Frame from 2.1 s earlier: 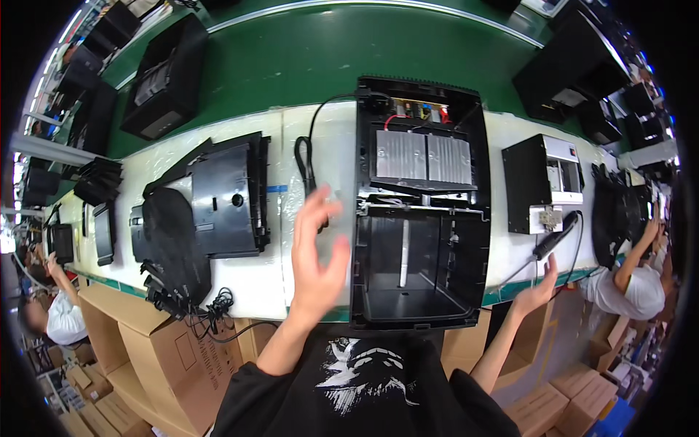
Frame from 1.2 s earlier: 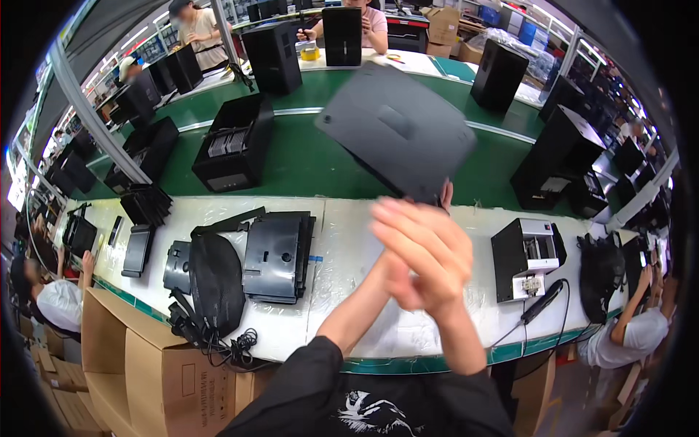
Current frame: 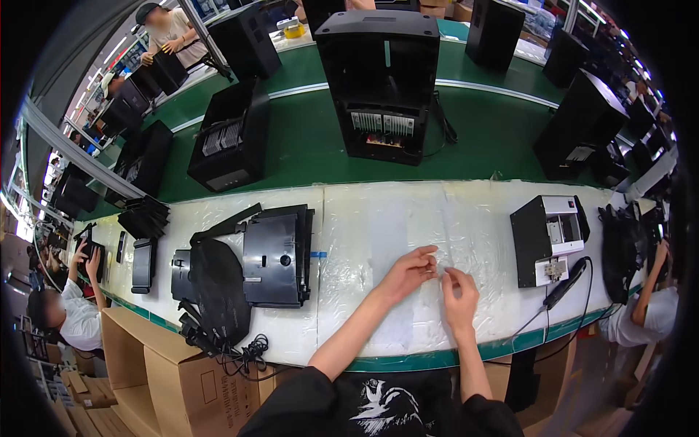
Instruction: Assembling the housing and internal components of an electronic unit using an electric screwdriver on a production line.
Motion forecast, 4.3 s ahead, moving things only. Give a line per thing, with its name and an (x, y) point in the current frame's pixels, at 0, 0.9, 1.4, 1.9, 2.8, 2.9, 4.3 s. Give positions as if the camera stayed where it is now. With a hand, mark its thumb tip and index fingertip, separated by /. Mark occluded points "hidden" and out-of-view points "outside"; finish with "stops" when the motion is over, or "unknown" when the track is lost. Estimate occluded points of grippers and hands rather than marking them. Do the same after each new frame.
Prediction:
left hand: (424, 260)/(436, 245) (402, 249)/(412, 230) unknown
right hand: (447, 279)/(448, 272) (437, 255)/(432, 250) (439, 254)/(432, 252) (439, 253)/(432, 251) (433, 256)/(428, 254) stops

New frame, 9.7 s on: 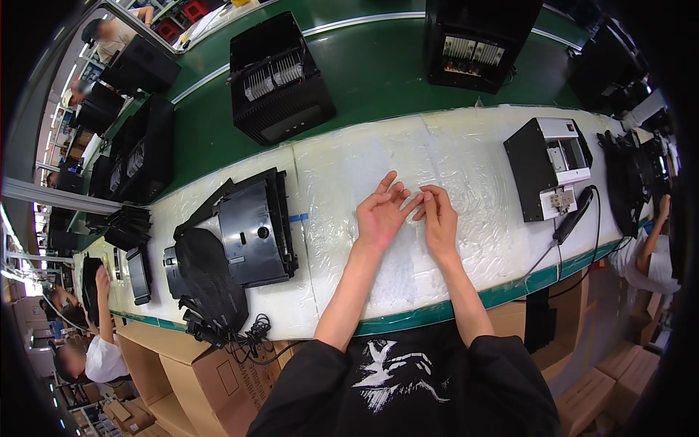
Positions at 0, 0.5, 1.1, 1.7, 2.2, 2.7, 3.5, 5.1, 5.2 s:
left hand: (386, 197)/(394, 173) (387, 197)/(393, 173) (387, 196)/(393, 173) (405, 206)/(408, 180) (407, 207)/(411, 179) unknown

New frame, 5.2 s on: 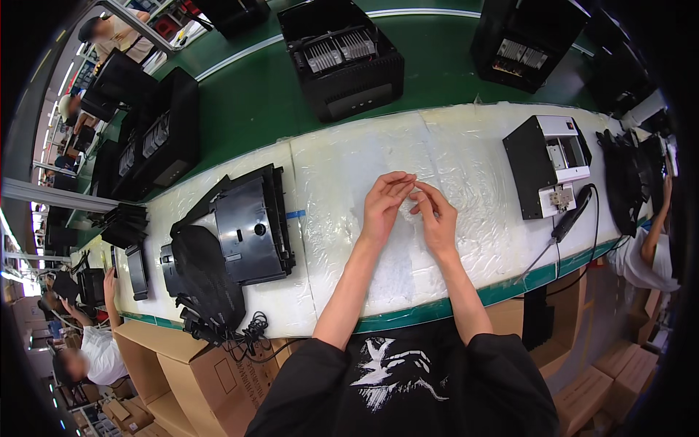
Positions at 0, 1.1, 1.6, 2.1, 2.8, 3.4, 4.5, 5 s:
black plastic housing with heat sinks: (342, 58) (342, 58) (342, 58) (374, 37) (385, 197) (386, 221) (390, 226) (392, 221)
bundled black power cord: hidden hidden hidden hidden (383, 173) (398, 188) (567, 166) (589, 287)
left hand: (396, 199)/(403, 174) (406, 208)/(409, 182) (378, 122)/(366, 96) (375, 69)/(383, 55) (398, 302)/(412, 290) (400, 322)/(419, 316) (454, 292)/(458, 257) (461, 299)/(469, 276)
right hand: (421, 195)/(416, 184) (422, 198)/(417, 187) (416, 193)/(411, 189) (416, 189)/(412, 185) (519, 178)/(514, 167) (408, 178)/(375, 150) (568, 136)/(568, 93) (607, 256)/(615, 230)

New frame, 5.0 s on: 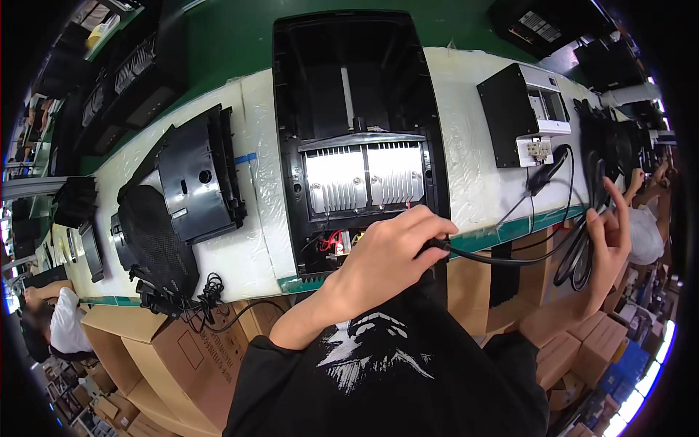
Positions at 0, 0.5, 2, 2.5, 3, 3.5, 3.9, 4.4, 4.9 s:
black plastic housing with heat sinks: (360, 147) (360, 148) (366, 151) (364, 144) (364, 144) (364, 144) (374, 148) (376, 141) (372, 138)
black plastic panel with round hole: (194, 178) (194, 178) (194, 178) (194, 178) (195, 172) (398, 127) (395, 44) (360, 73) (351, 94)
bundled black power cord: (581, 240) (598, 245) (463, 253) (448, 269) (461, 265) stops
left hand: (440, 247)/(448, 220) (439, 230)/(437, 218) (423, 243)/(430, 233) (372, 233)/(381, 219) (226, 173)/(169, 163) (410, 250)/(286, 94) (322, 182)/(281, 127) (317, 185)/(288, 128) (314, 186)/(291, 123)
right hand: (593, 213)/(601, 189) (617, 240)/(635, 233) (458, 247)/(477, 252) (464, 235)/(465, 241) (480, 225)/(483, 230) (398, 281)/(410, 215) (470, 76)/(472, 50) (436, 85)/(427, 52) (433, 96)/(413, 69)

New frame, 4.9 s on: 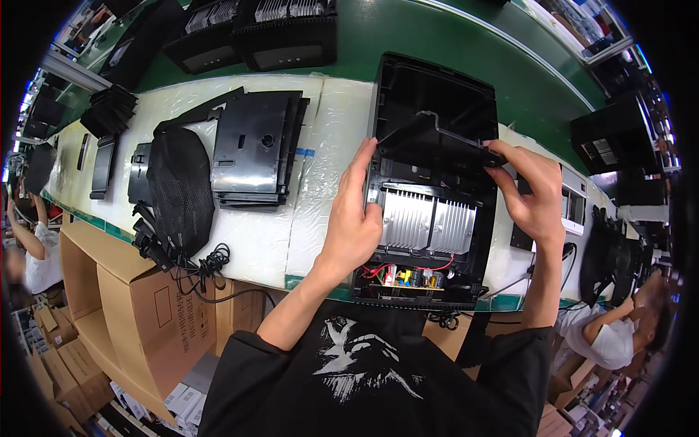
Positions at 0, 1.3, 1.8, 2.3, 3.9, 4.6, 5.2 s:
black plastic housing with heat sinks: (430, 184) (430, 189) (429, 189) (429, 191) (439, 206) stops
black plastic panel with round hole: (435, 142) (436, 168) stops
black electric screwdriver: (567, 250) (567, 250) (559, 258) (620, 313) (576, 416) (531, 398) (524, 405)
left hand: (366, 204)/(370, 142) (367, 210)/(370, 144) (364, 217)/(364, 153) (359, 226)/(358, 157) (379, 238)/(378, 169) (377, 238)/(376, 169) (377, 240)/(371, 171)
right hand: (495, 172)/(492, 146) (598, 234)/(603, 236) (555, 253)/(555, 260) (623, 371)/(626, 327) unknown

